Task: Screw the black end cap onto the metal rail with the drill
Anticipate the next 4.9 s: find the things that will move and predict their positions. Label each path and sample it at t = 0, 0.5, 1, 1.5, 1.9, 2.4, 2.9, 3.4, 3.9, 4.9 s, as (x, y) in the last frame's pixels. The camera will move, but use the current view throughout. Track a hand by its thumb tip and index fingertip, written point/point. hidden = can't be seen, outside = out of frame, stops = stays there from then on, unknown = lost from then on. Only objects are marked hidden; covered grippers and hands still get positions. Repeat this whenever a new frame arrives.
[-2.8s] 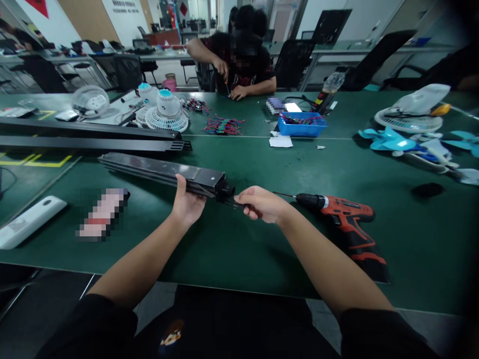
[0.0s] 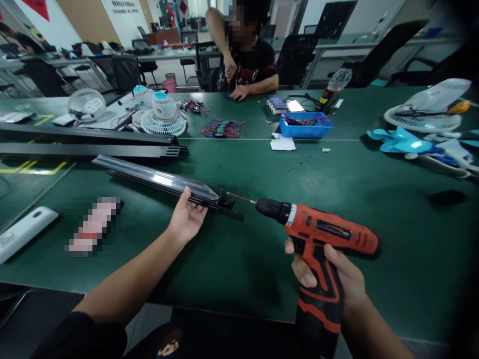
orange and black cordless drill: (316, 241) (307, 243) (306, 243) (303, 237) (305, 221) (300, 221) (299, 223) (302, 224) stops
left hand: (189, 185)/(197, 186) (188, 186)/(197, 187) (188, 186)/(198, 186) (192, 186)/(197, 186) (194, 181)/(199, 180) (194, 181)/(201, 179) (194, 181)/(200, 180) (187, 178)/(200, 180) (183, 177)/(200, 180) (189, 182)/(199, 183)
right hand: (321, 244)/(288, 249) (310, 246)/(282, 253) (309, 245)/(283, 252) (309, 237)/(283, 247) (307, 210)/(283, 222) (301, 212)/(280, 221) (299, 213)/(282, 217) (304, 214)/(285, 216) (307, 216)/(287, 216) (301, 220)/(286, 218)

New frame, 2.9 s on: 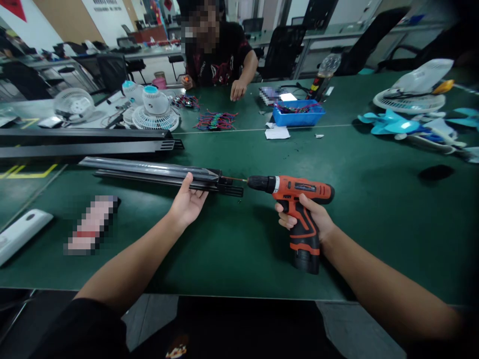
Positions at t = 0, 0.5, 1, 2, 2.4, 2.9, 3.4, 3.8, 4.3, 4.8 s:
orange and black cordless drill: (298, 199) (301, 199) (304, 200) (304, 201) (303, 201) (305, 199) (309, 197) (304, 199) stops
left hand: (191, 173)/(197, 172) (184, 171)/(197, 173) (180, 169)/(197, 173) (186, 174)/(197, 175) stops
right hand: (297, 194)/(280, 201) (302, 195)/(284, 199) (305, 196)/(285, 200) (300, 201)/(285, 201) (300, 204)/(287, 203) (311, 202)/(288, 203) (323, 195)/(285, 202) (310, 196)/(286, 205) (297, 198)/(279, 208) (293, 197)/(278, 204)

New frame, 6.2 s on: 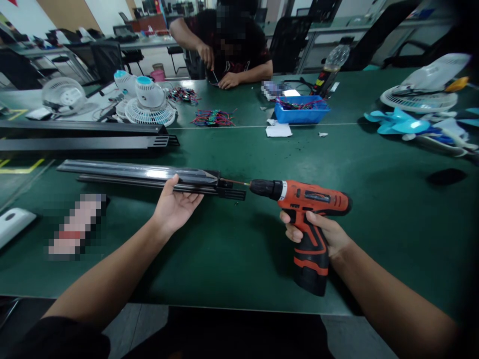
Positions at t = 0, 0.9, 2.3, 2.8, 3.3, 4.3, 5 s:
left hand: (180, 174)/(190, 176) (178, 174)/(189, 176) (178, 175)/(187, 177) (175, 173)/(188, 176) (173, 174)/(189, 175) (181, 176)/(194, 178) (198, 190)/(202, 192)
right hand: (303, 214)/(285, 219) (322, 206)/(281, 204) (314, 227)/(288, 227) (303, 234)/(287, 228) (302, 233)/(289, 229) (300, 221)/(287, 215) (298, 216)/(287, 212)

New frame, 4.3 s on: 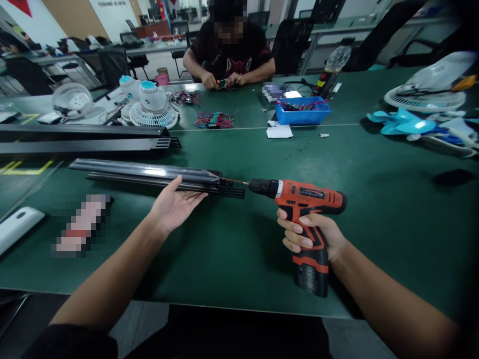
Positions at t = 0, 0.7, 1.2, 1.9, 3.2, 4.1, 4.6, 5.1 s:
left hand: (182, 177)/(195, 179) (198, 191)/(203, 193) (198, 186)/(203, 170) (199, 186)/(204, 172) (206, 186)/(198, 174) (209, 187)/(199, 174) stops
right hand: (298, 221)/(286, 216) (297, 217)/(286, 212) (296, 217)/(285, 213) (301, 213)/(288, 213) (300, 219)/(287, 219) (298, 218)/(288, 218) (299, 213)/(289, 219) (301, 211)/(290, 217)

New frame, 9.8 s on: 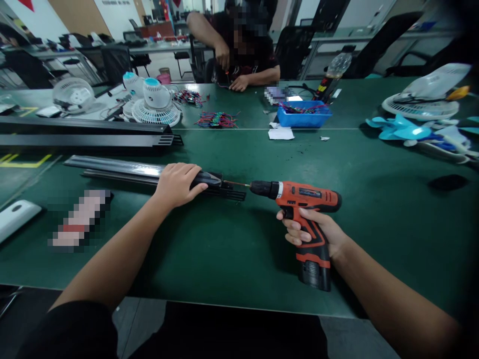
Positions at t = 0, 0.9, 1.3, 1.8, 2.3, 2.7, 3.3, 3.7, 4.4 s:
right hand: (297, 210)/(283, 215) (296, 219)/(286, 220) (296, 222)/(284, 221) (298, 215)/(281, 215) (295, 213)/(279, 213) (297, 213)/(279, 215) (296, 217)/(283, 220) (296, 218)/(284, 222) (295, 214)/(284, 220)

